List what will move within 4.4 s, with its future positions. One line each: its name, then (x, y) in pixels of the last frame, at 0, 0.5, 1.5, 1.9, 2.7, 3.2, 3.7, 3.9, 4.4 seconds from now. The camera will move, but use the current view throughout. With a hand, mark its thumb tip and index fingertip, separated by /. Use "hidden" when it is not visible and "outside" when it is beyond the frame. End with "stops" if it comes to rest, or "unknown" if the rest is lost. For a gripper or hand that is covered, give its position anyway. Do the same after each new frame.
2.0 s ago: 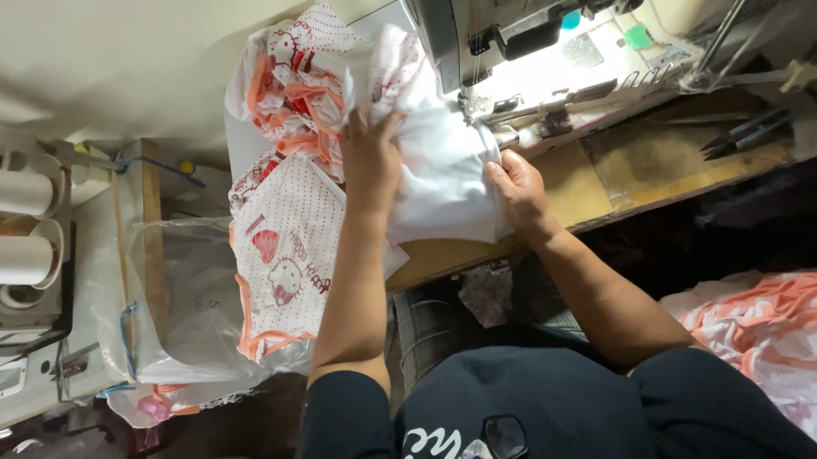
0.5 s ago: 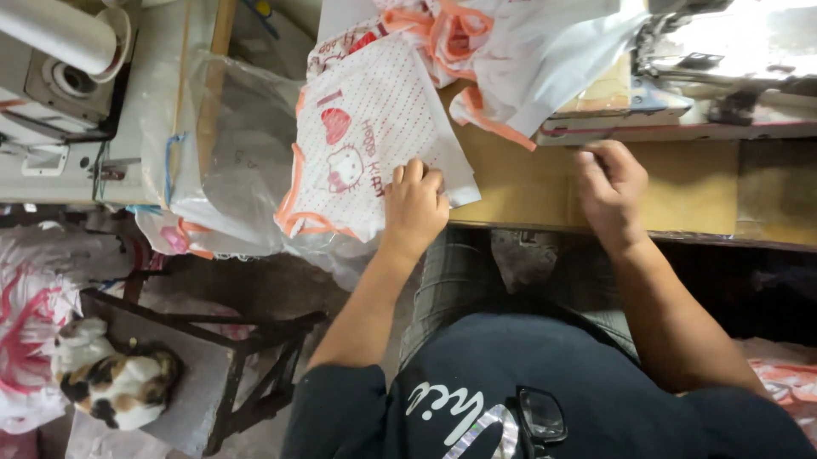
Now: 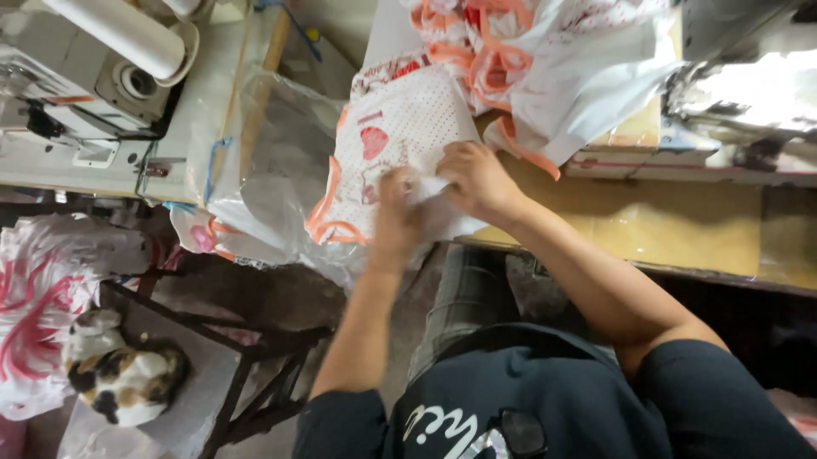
white dotted Hello Kitty shirt with orange trim: (396, 153) (527, 295) (607, 227) (605, 223) (618, 230) (618, 219) (623, 219) (615, 215) (602, 215)
left hand: (404, 210)/(406, 175) (419, 224)/(437, 212) (663, 151)/(682, 119) (639, 144)/(666, 145) (668, 150)/(704, 108) (643, 136)/(678, 132) (650, 145)/(693, 107) (638, 138)/(675, 127) (634, 131)/(666, 129)
right hand: (449, 182)/(446, 172) (679, 272)/(675, 249) (658, 162)/(683, 142) (655, 182)/(665, 174) (678, 155)/(681, 131) (675, 166)/(689, 152) (671, 150)/(693, 120) (674, 167)/(692, 155) (652, 167)/(639, 175)

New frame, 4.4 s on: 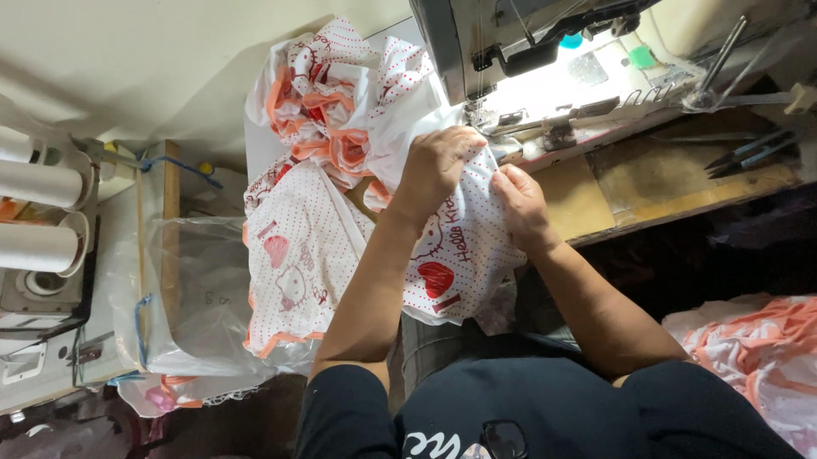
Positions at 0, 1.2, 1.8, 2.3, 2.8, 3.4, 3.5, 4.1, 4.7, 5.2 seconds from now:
white dotted Hello Kitty shirt with orange trim: (457, 236) (467, 218) (450, 189) (442, 181) (443, 176) (427, 142) (422, 135) (420, 138) (406, 113) (406, 113)
white dotted Hello Kitty shirt with orange trim: (299, 255) (299, 255) (299, 255) (299, 255) (299, 255) (299, 255) (299, 255) (299, 255) (281, 259) (236, 264)
left hand: (461, 155)/(484, 144) (464, 161)/(455, 129) (431, 134)/(411, 103) (446, 263)/(460, 236) (410, 209)/(429, 182) (494, 193)/(498, 163) (491, 188)/(495, 161) (407, 195)/(401, 190) (353, 292)/(350, 297) (235, 300)/(238, 290)
right hand: (494, 174)/(487, 184) (497, 174)/(493, 185) (497, 171)/(496, 184) (499, 167)/(499, 184) (499, 168)/(500, 184) (503, 164)/(499, 182) (500, 163)/(498, 182) (490, 194)/(487, 197) (388, 260)/(378, 257) (243, 327)/(231, 316)

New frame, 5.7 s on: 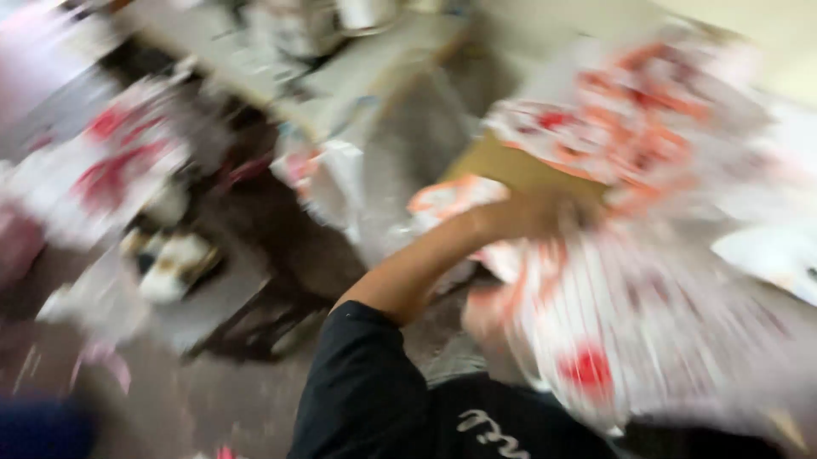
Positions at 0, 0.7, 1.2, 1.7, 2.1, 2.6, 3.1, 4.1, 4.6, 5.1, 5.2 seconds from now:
white dotted Hello Kitty shirt with orange trim: (638, 325) (670, 310) (648, 292) (660, 293) (687, 302) (688, 294) (710, 276) (704, 298) (704, 284) (715, 274) (719, 273)
left hand: (563, 244)/(592, 224) (776, 281)/(815, 295) (785, 302)/(801, 287) (805, 311)/(816, 275) (654, 294)/(672, 295) (663, 254)/(680, 262) (760, 195)/(774, 202) (618, 319)/(652, 323) (655, 293)/(691, 296) (682, 267)/(732, 259) (680, 260)/(738, 250)
right hand: (626, 216)/(613, 199) (780, 327)/(795, 323) (754, 319)/(736, 320) (795, 318)/(768, 315) (780, 335)/(793, 325) (763, 321)/(742, 331) (779, 315)/(760, 323) (769, 350)/(746, 338) (760, 324)/(747, 329) (765, 315)/(755, 328) (768, 315)/(755, 325)

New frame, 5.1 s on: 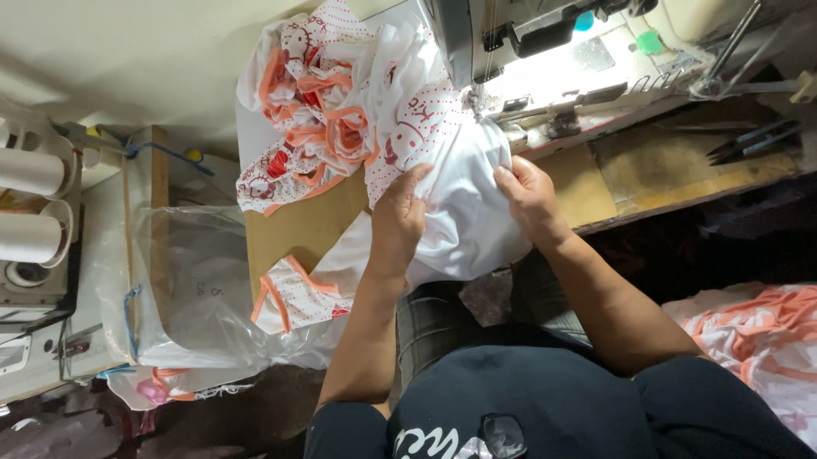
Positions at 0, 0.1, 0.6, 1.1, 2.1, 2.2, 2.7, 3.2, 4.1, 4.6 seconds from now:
white dotted Hello Kitty shirt with orange trim: (444, 179) (446, 175) (443, 166) (436, 142) (418, 119) (415, 122) (357, 152) stops
white dotted Hello Kitty shirt with orange trim: (325, 280) (325, 280) (325, 280) (325, 280) (325, 280) (325, 280) (305, 287) (281, 275) (264, 261) (242, 279)
left hand: (414, 203)/(432, 168) (409, 200)/(428, 159) (397, 184)/(412, 142) (390, 142)/(403, 112) (393, 161)/(398, 143) (376, 140)/(375, 133) (359, 271)/(345, 246) (342, 271)/(335, 250) (392, 249)/(388, 244) (385, 265)/(382, 261)
right hand: (499, 168)/(502, 182) (500, 166)/(502, 179) (502, 162)/(506, 178) (495, 163)/(499, 178) (489, 183)/(486, 191) (479, 191)/(480, 198) (477, 199)/(480, 206) (414, 261)/(405, 250) (426, 234)/(419, 232) (388, 256)/(377, 235)

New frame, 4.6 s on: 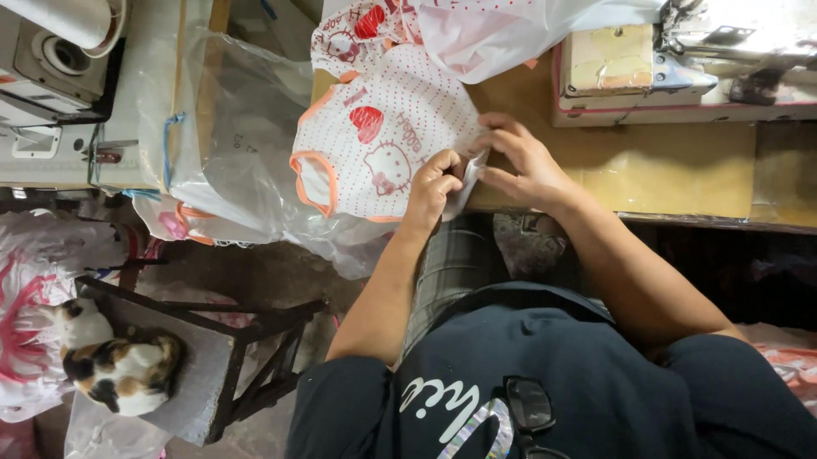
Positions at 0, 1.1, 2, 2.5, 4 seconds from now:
white dotted Hello Kitty shirt with orange trim: (386, 138) (387, 138) (521, 195) (599, 180) (605, 172)
left hand: (461, 184)/(460, 179) (471, 186)/(472, 175) (426, 99)/(425, 94) (640, 71)/(663, 63) (678, 91)/(672, 40)
right hand: (476, 175)/(472, 147) (490, 181)/(469, 146) (676, 122)/(675, 138) (652, 119)/(672, 106) (673, 101)/(652, 121)

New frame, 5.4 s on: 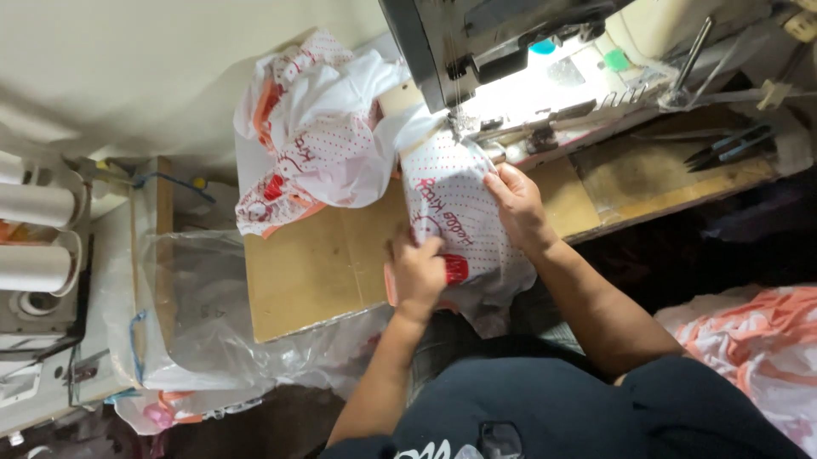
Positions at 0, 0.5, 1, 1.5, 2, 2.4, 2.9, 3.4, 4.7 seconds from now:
white dotted Hello Kitty shirt with orange trim: (334, 134) (334, 134) (334, 134) (334, 134) (334, 134) (334, 134) (334, 134) (334, 134) (273, 236)
white dotted Hello Kitty shirt with orange trim: (457, 223) (430, 208) (431, 186) (427, 194) (428, 188) (423, 178) (425, 172) (403, 151) (408, 169)
left hand: (431, 250)/(439, 239) (365, 206)/(381, 193) (422, 211)/(429, 193) (432, 294)/(450, 270) (429, 280)/(447, 252) (424, 259)/(432, 229) (422, 253)/(435, 220) (477, 193)/(485, 164) (290, 229)/(294, 226)
right hand: (486, 174)/(485, 185) (485, 182)/(484, 194) (484, 172)/(482, 183) (479, 177)/(479, 186) (487, 171)/(489, 183) (487, 174)/(488, 186) (490, 181)/(490, 193) (487, 168)/(484, 187) (490, 204)/(489, 206)

